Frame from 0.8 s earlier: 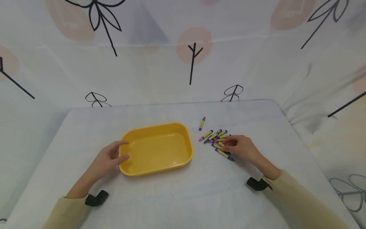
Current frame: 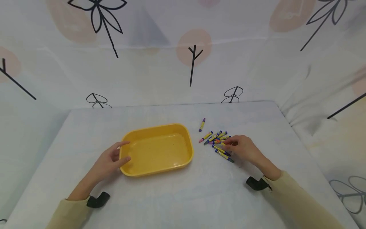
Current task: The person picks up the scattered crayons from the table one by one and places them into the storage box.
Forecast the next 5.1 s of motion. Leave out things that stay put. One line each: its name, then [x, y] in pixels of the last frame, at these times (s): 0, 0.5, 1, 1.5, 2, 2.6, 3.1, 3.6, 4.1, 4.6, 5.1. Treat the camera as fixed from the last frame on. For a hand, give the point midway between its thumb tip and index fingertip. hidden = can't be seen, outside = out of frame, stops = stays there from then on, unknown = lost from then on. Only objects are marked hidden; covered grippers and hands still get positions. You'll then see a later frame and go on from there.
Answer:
orange crayon: [221, 144] [214, 135] [184, 129] [159, 133] [153, 138] [149, 143] stops
right hand: [229, 146] [219, 137] [189, 130] [163, 133] [155, 139] [152, 141] [152, 138] [184, 128] [224, 144] [227, 152] [226, 152]

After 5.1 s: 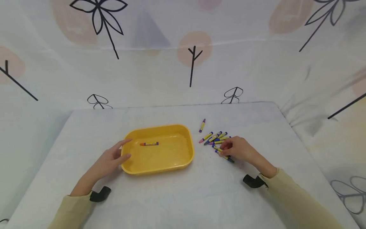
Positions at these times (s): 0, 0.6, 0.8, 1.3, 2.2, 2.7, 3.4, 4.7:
dark purple crayon: [221, 150] [220, 151] [221, 149] [211, 137] [162, 132] [151, 143] [153, 146] [153, 147]
right hand: [226, 152] [225, 152] [225, 149] [217, 138] [166, 133] [155, 143] [155, 145] [197, 127]

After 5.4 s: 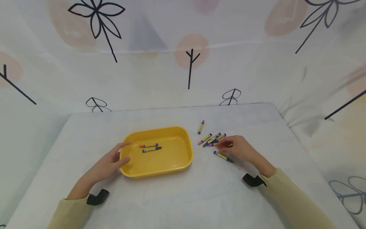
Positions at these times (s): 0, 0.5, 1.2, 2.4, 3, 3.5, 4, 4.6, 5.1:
dark gray crayon: [224, 157] [224, 157] [223, 154] [193, 128] [162, 131] [153, 146] [155, 150] stops
right hand: [224, 150] [223, 155] [224, 151] [193, 127] [163, 129] [154, 146] [156, 150] [155, 148] [166, 132]

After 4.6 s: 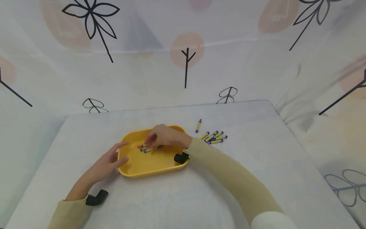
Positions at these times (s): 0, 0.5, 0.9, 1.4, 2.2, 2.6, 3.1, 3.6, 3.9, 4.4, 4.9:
teal green crayon: [210, 137] [210, 137] [210, 137] [210, 137] [209, 138] [210, 135] [205, 126] [180, 123] [162, 125] [148, 139] [151, 155]
right hand: [153, 148] [164, 131] [206, 122] [219, 134] [217, 138] [218, 135] [212, 127] [188, 124] [170, 127] [156, 140] [159, 152]

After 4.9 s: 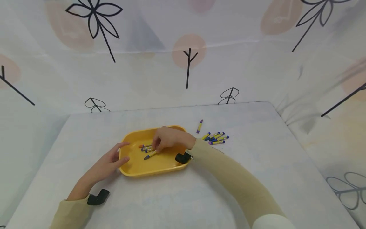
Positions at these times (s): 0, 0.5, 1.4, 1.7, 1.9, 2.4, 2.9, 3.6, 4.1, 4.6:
brown crayon: [200, 127] [200, 127] [200, 127] [200, 127] [200, 127] [203, 127] [197, 119] [166, 122] [155, 136] [154, 148]
right hand: [160, 152] [159, 150] [196, 115] [206, 122] [206, 125] [207, 128] [201, 120] [171, 124] [160, 137] [160, 148]

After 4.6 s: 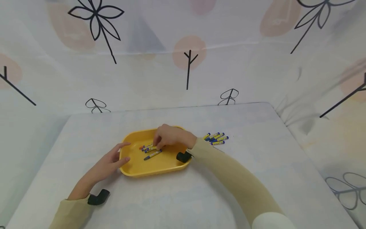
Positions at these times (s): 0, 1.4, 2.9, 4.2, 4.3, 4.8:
blue crayon: [217, 137] [217, 137] [212, 133] [150, 134] [150, 135] [151, 147]
right hand: [160, 148] [199, 126] [219, 133] [157, 135] [156, 136] [157, 148]

